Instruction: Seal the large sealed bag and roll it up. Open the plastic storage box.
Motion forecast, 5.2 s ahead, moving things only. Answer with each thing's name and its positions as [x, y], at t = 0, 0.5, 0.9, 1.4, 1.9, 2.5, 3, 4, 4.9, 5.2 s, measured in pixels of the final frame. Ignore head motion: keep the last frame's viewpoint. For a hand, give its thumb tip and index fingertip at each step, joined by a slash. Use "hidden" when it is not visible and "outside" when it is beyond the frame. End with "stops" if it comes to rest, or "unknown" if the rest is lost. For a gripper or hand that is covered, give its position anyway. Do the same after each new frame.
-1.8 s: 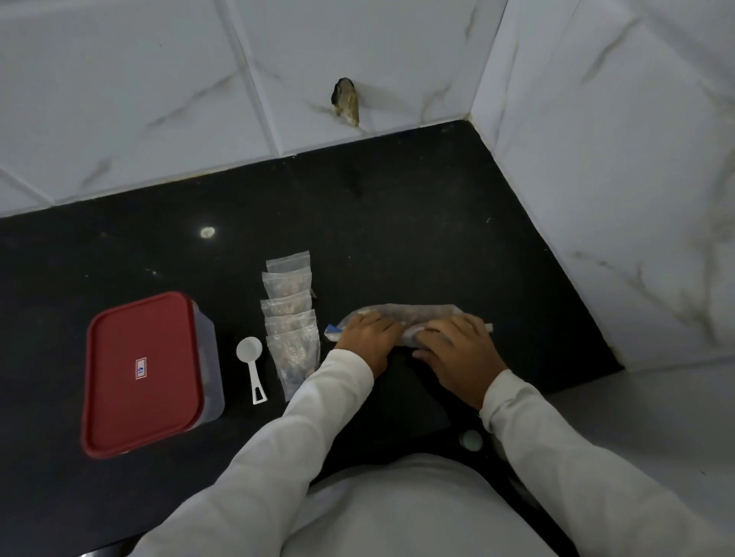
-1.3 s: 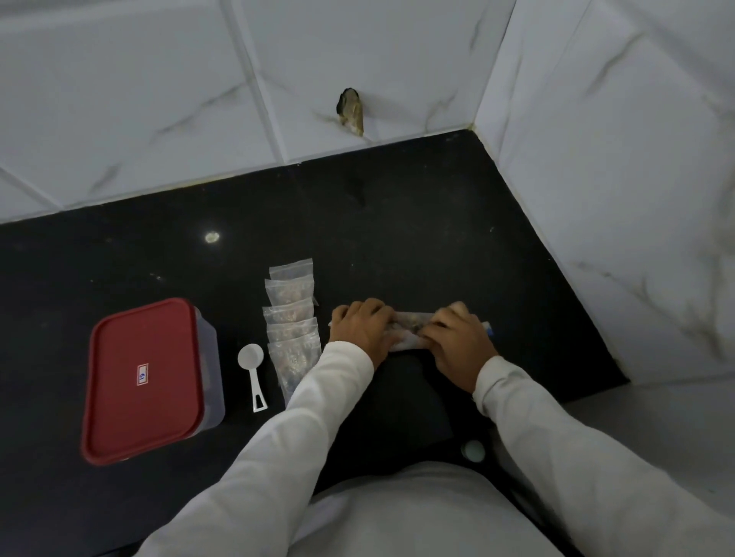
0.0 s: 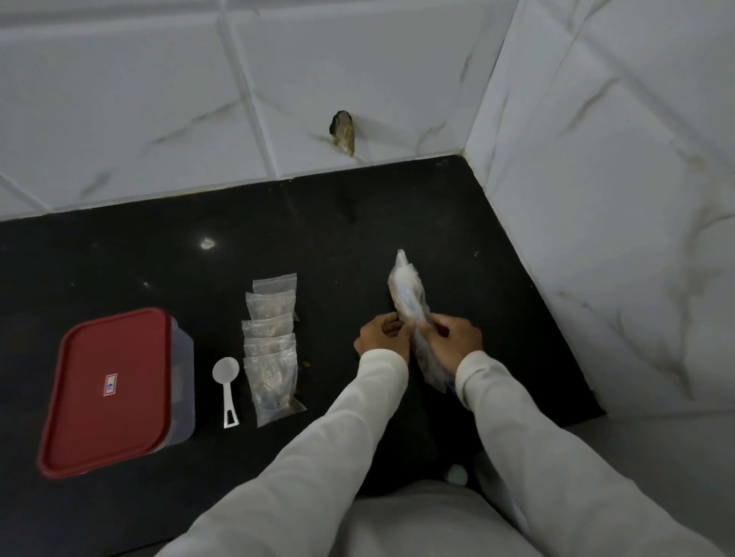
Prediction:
red plastic lid: [109, 389] [109, 389] [109, 389] [109, 389] [110, 384] [104, 385] [96, 388] [82, 277] [1, 424] [37, 431]
left hand: [413, 323]/[401, 316] [396, 338]/[393, 333] [250, 384]/[252, 379] [41, 401]/[44, 377] [70, 435]/[78, 424] [47, 447]/[73, 421] [82, 446]/[70, 399] [33, 425]/[33, 384] outside outside
right hand: [422, 320]/[422, 317] [412, 322]/[427, 298] [253, 370]/[250, 341] [110, 414]/[121, 374] [49, 468]/[64, 434] [40, 462]/[60, 438] [51, 452]/[62, 428] [76, 230]/[87, 266] outside outside/[33, 411]

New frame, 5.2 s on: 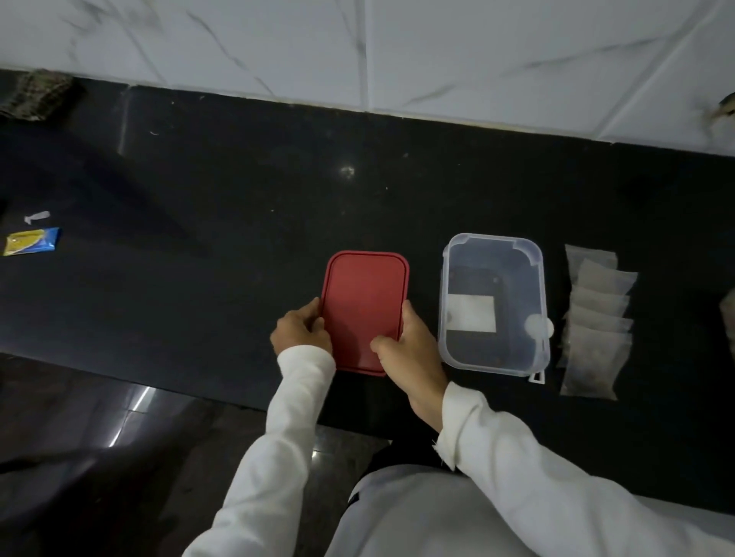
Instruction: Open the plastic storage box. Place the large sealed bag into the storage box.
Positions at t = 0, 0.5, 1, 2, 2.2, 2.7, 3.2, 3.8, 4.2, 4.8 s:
large rolled zip bag with blue seal: [729, 319] [729, 319] [729, 319] outside outside outside outside [635, 310] [512, 265] [499, 278]
left hand: [315, 325]/[317, 302] [326, 330]/[328, 307] [512, 270]/[528, 245] outside/[722, 334] outside/[727, 335] outside outside [634, 225]/[589, 239] [522, 199]/[495, 196] [495, 240]/[488, 228]
right hand: [376, 345]/[390, 297] [382, 346]/[407, 303] [540, 295]/[570, 249] outside outside outside outside [660, 299]/[646, 282] [521, 261]/[529, 241] [502, 279]/[527, 246]

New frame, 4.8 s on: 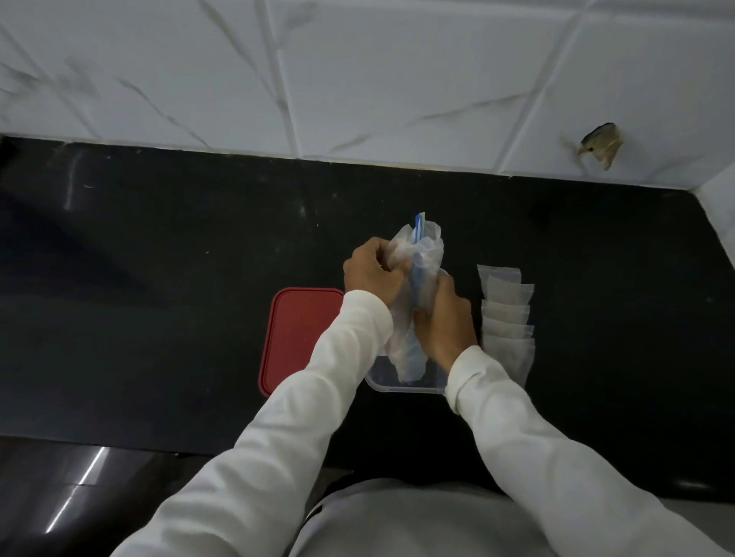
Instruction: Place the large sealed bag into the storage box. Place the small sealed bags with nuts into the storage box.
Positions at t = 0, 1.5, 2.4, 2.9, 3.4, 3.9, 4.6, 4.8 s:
large rolled zip bag with blue seal: [411, 299] [412, 312] [411, 308] [409, 330] stops
pair of small nut bags: [510, 350] [510, 350] [510, 350] [510, 350] [510, 350] [510, 361] [551, 348] [545, 329]
left hand: [403, 264]/[397, 254] [407, 341]/[412, 296] [418, 356]/[416, 297] [512, 338]/[509, 321] [511, 371]/[495, 331] [493, 360]/[481, 328] [533, 339]/[533, 333] [524, 313]/[527, 309]
right hand: [413, 299]/[433, 268] [421, 336]/[415, 315] [412, 351]/[404, 301] [528, 338]/[525, 322] [526, 373]/[541, 348] [523, 358]/[524, 348] [572, 336]/[564, 337] [572, 319]/[561, 316]

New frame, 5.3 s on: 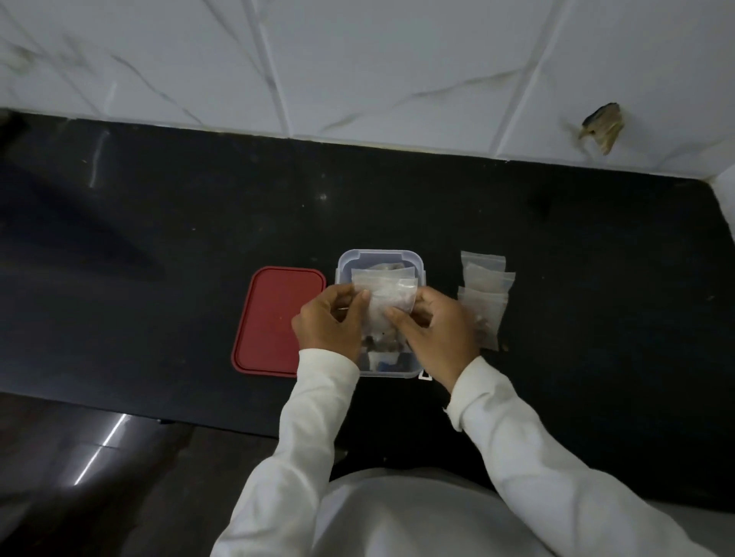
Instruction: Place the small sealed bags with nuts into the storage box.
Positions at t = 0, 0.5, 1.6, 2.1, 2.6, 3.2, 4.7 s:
pair of small nut bags: [384, 308] [385, 330] [366, 326] [356, 330] stops
pair of small nut bags: [486, 303] [486, 303] [486, 303] [486, 303] [487, 299] [486, 308] [462, 294]
left hand: [367, 291]/[362, 289] [359, 317]/[353, 286] [376, 365]/[376, 319] [500, 333]/[493, 299] [479, 322]/[462, 277] [465, 305]/[468, 298] [451, 260]/[451, 265]
right hand: [388, 307]/[393, 296] [385, 328]/[396, 330] [409, 364]/[375, 323] [509, 325]/[511, 303] [490, 309]/[508, 279] [495, 313]/[500, 300] [469, 275]/[459, 273]

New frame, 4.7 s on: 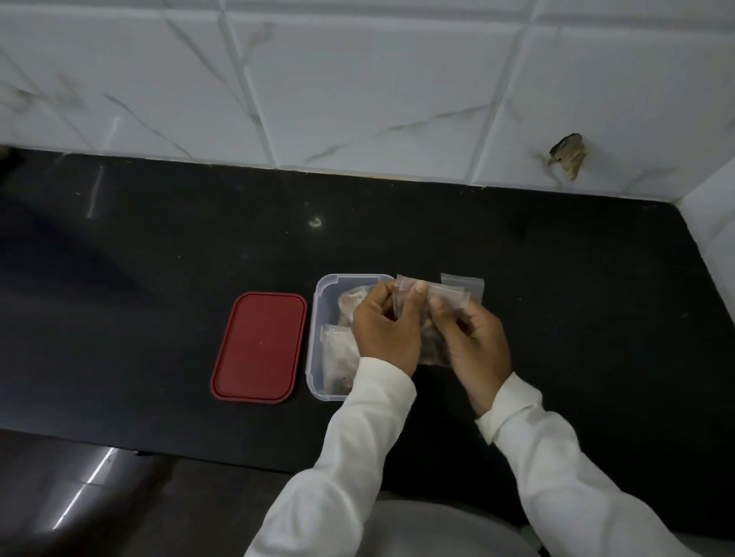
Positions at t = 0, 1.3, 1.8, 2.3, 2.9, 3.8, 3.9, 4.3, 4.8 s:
pair of small nut bags: [432, 316] [369, 354] [371, 345] [378, 362] [363, 362] [363, 362] [363, 362] [363, 362] hidden
single small nut bag: [464, 287] [464, 287] [464, 287] [464, 287] [464, 287] [464, 294] [469, 294] [483, 291] [416, 312]
left hand: [420, 283]/[420, 288] [359, 370]/[364, 370] [352, 371]/[357, 346] [359, 367]/[366, 337] [469, 336]/[467, 296] [455, 312]/[464, 304] [456, 314]/[467, 306] [468, 312]/[473, 295] [406, 324]/[400, 300]
right hand: [436, 297]/[428, 296] [375, 378]/[377, 353] [372, 363]/[375, 361] [384, 363]/[378, 344] [446, 361]/[466, 306] [471, 331]/[467, 308] [474, 328]/[470, 315] [484, 321]/[499, 289] [425, 323]/[433, 299]

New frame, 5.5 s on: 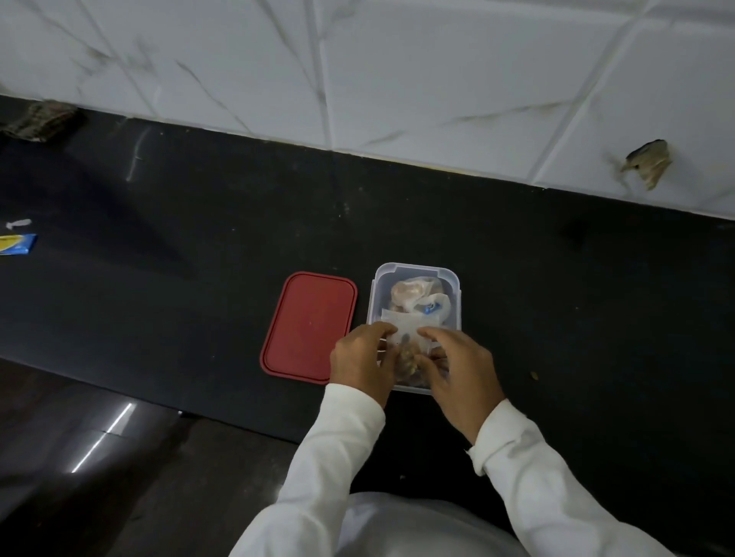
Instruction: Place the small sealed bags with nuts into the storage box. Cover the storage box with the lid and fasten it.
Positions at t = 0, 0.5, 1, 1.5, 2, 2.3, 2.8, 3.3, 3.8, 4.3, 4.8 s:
red plastic lid: [309, 326] [309, 326] [309, 326] [309, 326] [310, 320] [323, 303] [384, 301] [416, 327] [413, 326] [414, 327] [410, 320]
right hand: [415, 357]/[419, 330] [428, 368]/[415, 342] [411, 349]/[403, 331] [314, 373]/[321, 326] [280, 332]/[316, 306] [285, 297]/[319, 288] [418, 291]/[419, 263] [460, 325]/[469, 307] [457, 317]/[464, 297] [455, 305]/[459, 298] [422, 289]/[439, 262]

